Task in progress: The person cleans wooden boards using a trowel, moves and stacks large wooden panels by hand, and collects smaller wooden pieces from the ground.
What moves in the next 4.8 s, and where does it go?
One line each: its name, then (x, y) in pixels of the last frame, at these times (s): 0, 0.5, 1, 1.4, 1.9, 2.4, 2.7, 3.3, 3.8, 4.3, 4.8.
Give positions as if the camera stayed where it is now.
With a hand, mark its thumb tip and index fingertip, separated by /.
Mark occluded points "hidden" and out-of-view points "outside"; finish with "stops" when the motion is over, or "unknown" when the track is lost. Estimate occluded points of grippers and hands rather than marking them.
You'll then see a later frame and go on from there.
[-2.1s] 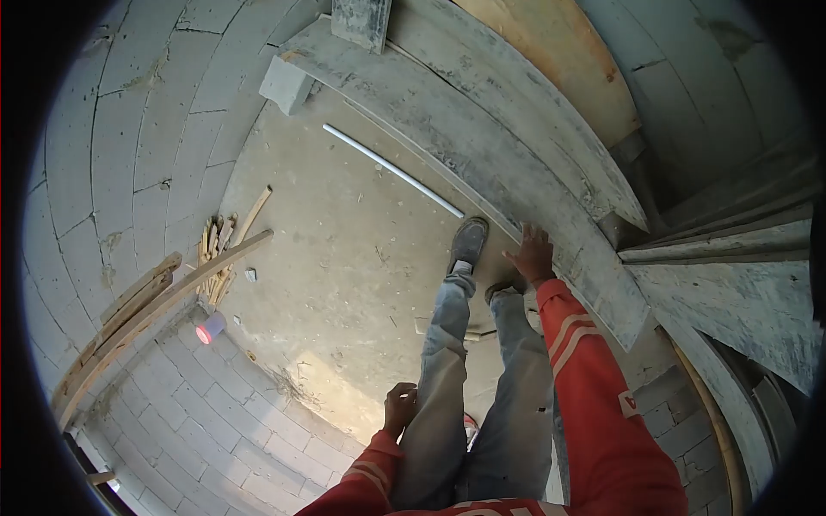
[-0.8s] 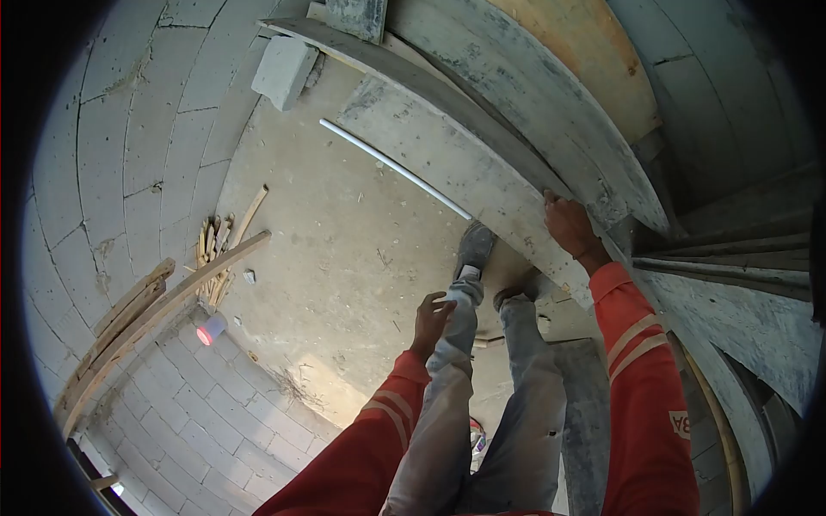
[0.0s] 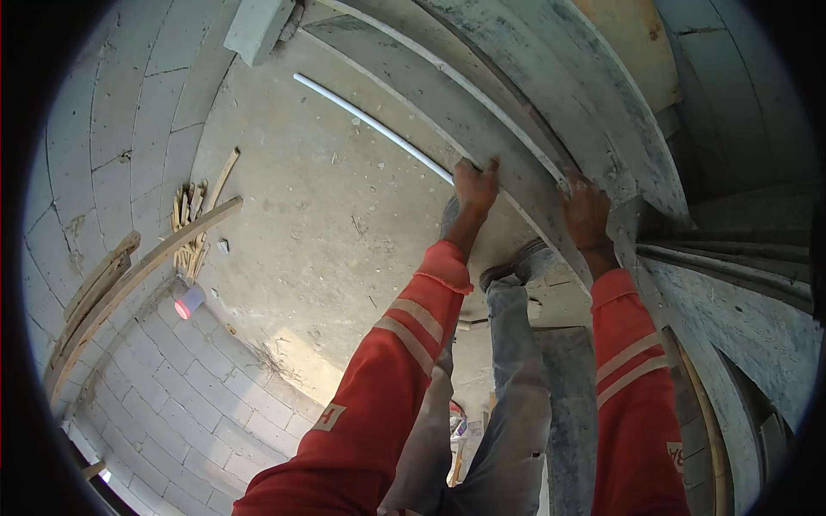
long cement-stained grey board: (471, 84) (480, 84) (455, 63) (347, 88) hidden hidden hidden hidden hidden hidden hidden
medium cement-stained grey board: (458, 129) (474, 110) (474, 116) (451, 228) hidden hidden hidden hidden hidden hidden hidden
left hand: (494, 158)/(483, 165) (491, 138)/(508, 145) (468, 174)/(472, 176) (464, 228)/(502, 208) outside/(220, 462) unknown
right hand: (561, 189)/(566, 166) (543, 210)/(558, 184) (584, 235)/(600, 213) (625, 430)/(653, 401) outside unknown

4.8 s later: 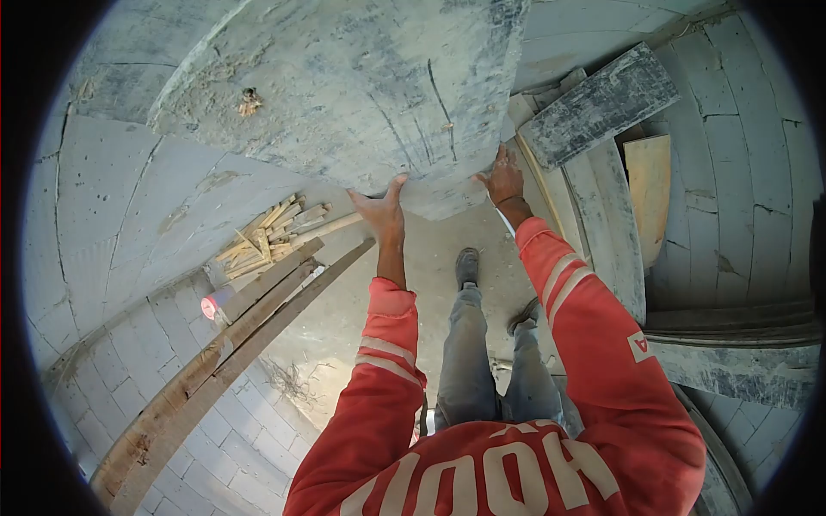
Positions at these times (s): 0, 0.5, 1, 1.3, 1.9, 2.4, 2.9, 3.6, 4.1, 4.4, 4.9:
long cement-stained grey board: (148, 58) (306, 58) (278, 10) (249, 19) (220, 56) stops
medium cement-stained grey board: (387, 110) (414, 155) (390, 111) (391, 119) (397, 125) stops
short dark mottled board: (598, 106) (598, 106) (598, 106) (598, 106) (606, 109) (630, 110) (414, 216) (406, 180) stops
tan plywood sheets: (649, 193) (649, 193) (649, 193) (649, 193) (649, 193) (649, 193) (649, 193) (649, 193) (661, 185) (704, 239) (672, 228)
left hand: (401, 173)/(350, 168) (416, 193)/(390, 183) (379, 159)/(354, 160) (373, 168)/(347, 170) (473, 334)/(460, 320) (516, 217)/(498, 194) (426, 211)/(404, 206) (447, 225)/(415, 221) (528, 289)/(515, 265) (558, 298)/(539, 280) (639, 268)/(613, 209)
right hand: (476, 176)/(496, 137) (469, 178)/(485, 144) (462, 162)/(480, 136) (552, 236)/(564, 228) (624, 121)/(641, 127) (632, 147)/(637, 149) (489, 190)/(487, 178) (624, 199)/(633, 187) (659, 172)/(666, 158) (729, 245)/(737, 232) (763, 270)/(758, 249)

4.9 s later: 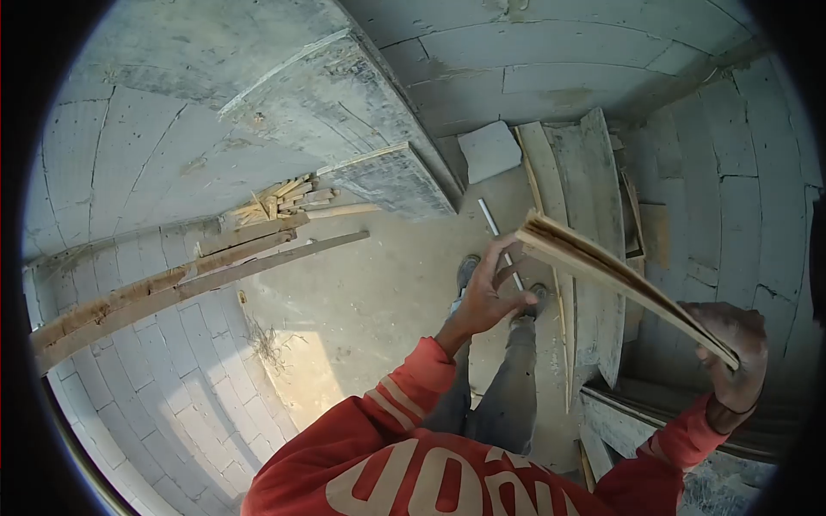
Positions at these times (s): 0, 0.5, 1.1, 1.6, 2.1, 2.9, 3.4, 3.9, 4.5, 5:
tan plywood sheets: (619, 277) (522, 163) (390, 200) (397, 198) stops
grey L-shaped formwork panel: (594, 226) (594, 226) (594, 226) (594, 226) (601, 221) (578, 239) (571, 229) (574, 238) (581, 230) (583, 338)
wide weathered grey boards: hidden hidden hidden hidden (626, 209) (608, 215) (592, 204) (603, 211) (679, 252) (721, 270)
left hand: (539, 303)/(521, 232) (411, 241)/(391, 214) (366, 196)/(350, 189) (372, 206)/(346, 208) (545, 290)/(527, 274) (594, 264)/(588, 263) (595, 266)/(586, 266) (603, 282)/(595, 278) (593, 276)/(586, 271) (642, 265)/(629, 237)
right hand: (702, 345)/(697, 312) (592, 178)/(594, 158) (408, 169)/(393, 156) (583, 284)/(593, 275) (622, 249)/(624, 245) (615, 268)/(627, 266) (607, 256)/(624, 248) (626, 258)/(635, 251) (676, 277)/(688, 277) (717, 319)/(728, 323)

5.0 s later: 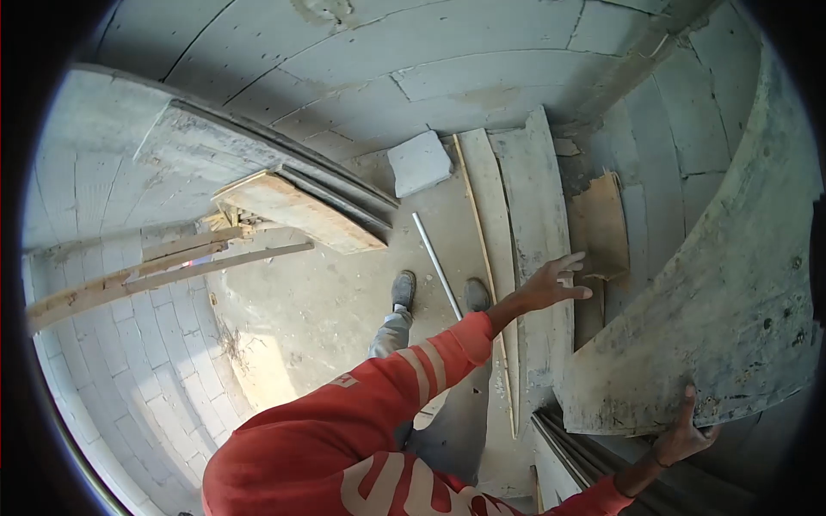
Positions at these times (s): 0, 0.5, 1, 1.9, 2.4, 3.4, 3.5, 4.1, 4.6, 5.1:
tan plywood sheets: (299, 213) (299, 213) (313, 201) (281, 278) (294, 214) (332, 227) stops
grey L-shaped formwork panel: (542, 226) (542, 226) (542, 226) (542, 226) (542, 226) (571, 194) (573, 199) (567, 180) (379, 50) hidden
wide weathered grey boards: (710, 310) (95, 82) (131, 120) (208, 134) (184, 155) stops
left hand: (587, 292)/(577, 250) (293, 380)/(300, 266) (228, 206)/(204, 192) (210, 296)/(207, 293) (227, 215)/(221, 210) (393, 334)/(379, 302) (414, 326)/(402, 293) (472, 230)/(456, 205) (291, 176)/(308, 146) unknown
right hand: (693, 386)/(712, 388) (535, 410)/(638, 364) (355, 314)/(379, 303) (281, 219)/(301, 190) (350, 257)/(365, 244) (578, 232)/(590, 230) (577, 235)/(585, 236) (594, 328)/(608, 301) (568, 398)/(603, 345) (346, 514)/(354, 510)

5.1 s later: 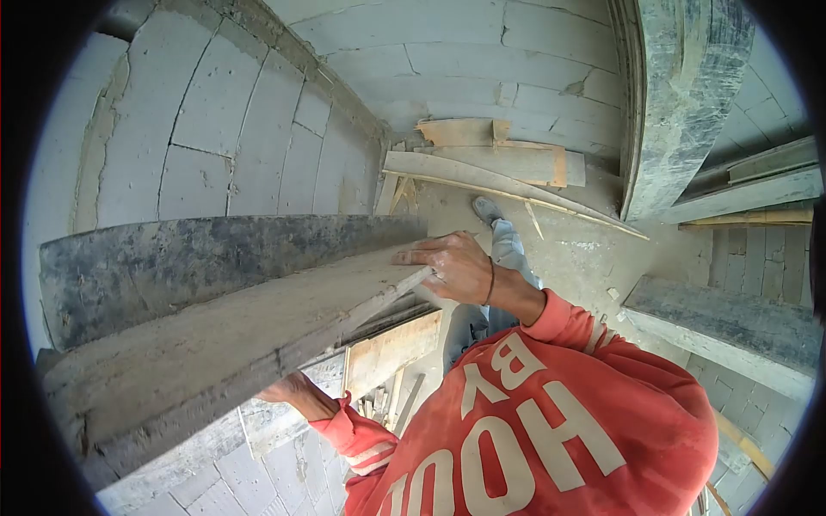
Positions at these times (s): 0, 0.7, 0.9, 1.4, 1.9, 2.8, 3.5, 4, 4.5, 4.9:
grey L-shaped formwork panel: (245, 297) (277, 195) (269, 225) (292, 214) (382, 275) (303, 304) stops
long pale board with yellow edge strip: (503, 184) (503, 184) (503, 184) (503, 184) (459, 175) (404, 134) (449, 184) (506, 365) (509, 293) (598, 276)
left hand: (233, 366)/(234, 347) (271, 247)/(278, 254) (280, 262)/(276, 275) (333, 230)/(316, 239) (334, 274)/(321, 283) (335, 226)/(297, 248) (571, 305)/(468, 307) outside (452, 374)/(440, 351) (487, 309)/(488, 300)
right hand: (421, 277)/(401, 260) (418, 210)/(434, 199) (401, 227)/(408, 216) (438, 227)/(422, 215) (475, 189)/(477, 183) (512, 181)/(509, 173) (598, 251)/(586, 263) (616, 284)/(609, 286) (704, 294)/(693, 281) (771, 304)/(773, 278)

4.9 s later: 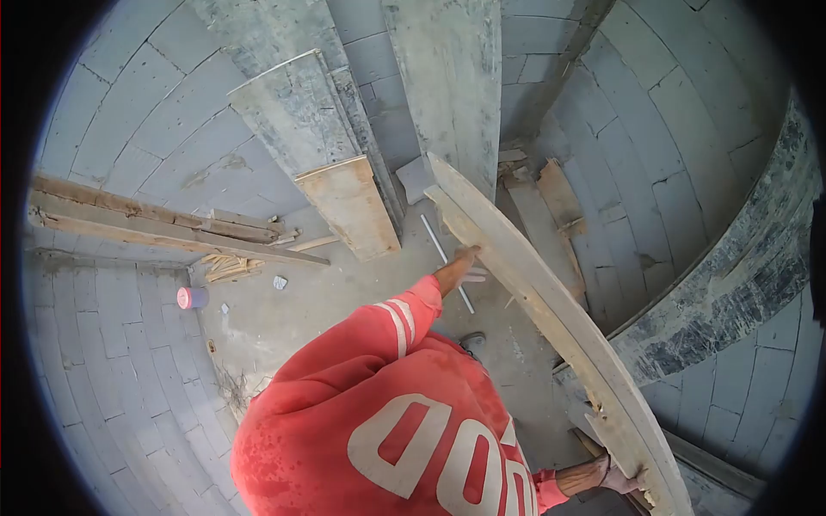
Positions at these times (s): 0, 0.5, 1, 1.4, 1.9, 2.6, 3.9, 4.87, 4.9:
long pale board with yellow edge strip: (561, 316) (627, 268) (559, 53) (440, 73) (437, 86) hidden hidden hidden hidden
short grey and orange plywood pieces: (542, 232) (542, 232) (542, 232) (542, 232) (542, 232) (542, 232) (522, 216) (511, 231) (511, 232)
broken plywood piece with wooden block: (560, 196) (560, 196) (560, 196) (560, 196) (560, 196) (560, 196) (565, 206) (549, 214) (549, 214)
left hand: (480, 248)/(480, 251) (360, 276)/(355, 277) (343, 295)/(338, 293) (338, 275)/(333, 270) (343, 316)/(342, 314) (541, 226)/(532, 230) (544, 222)/(535, 222) (535, 233)/(525, 233) (535, 234)/(525, 234)
right hand: (648, 472)/(659, 461) (570, 292)/(593, 292) (490, 187)/(503, 161) (445, 96)/(465, 80) (494, 247)/(507, 236) (571, 222)/(578, 217) (586, 218)/(586, 215) (569, 237)/(569, 238) (572, 242)/(573, 243)

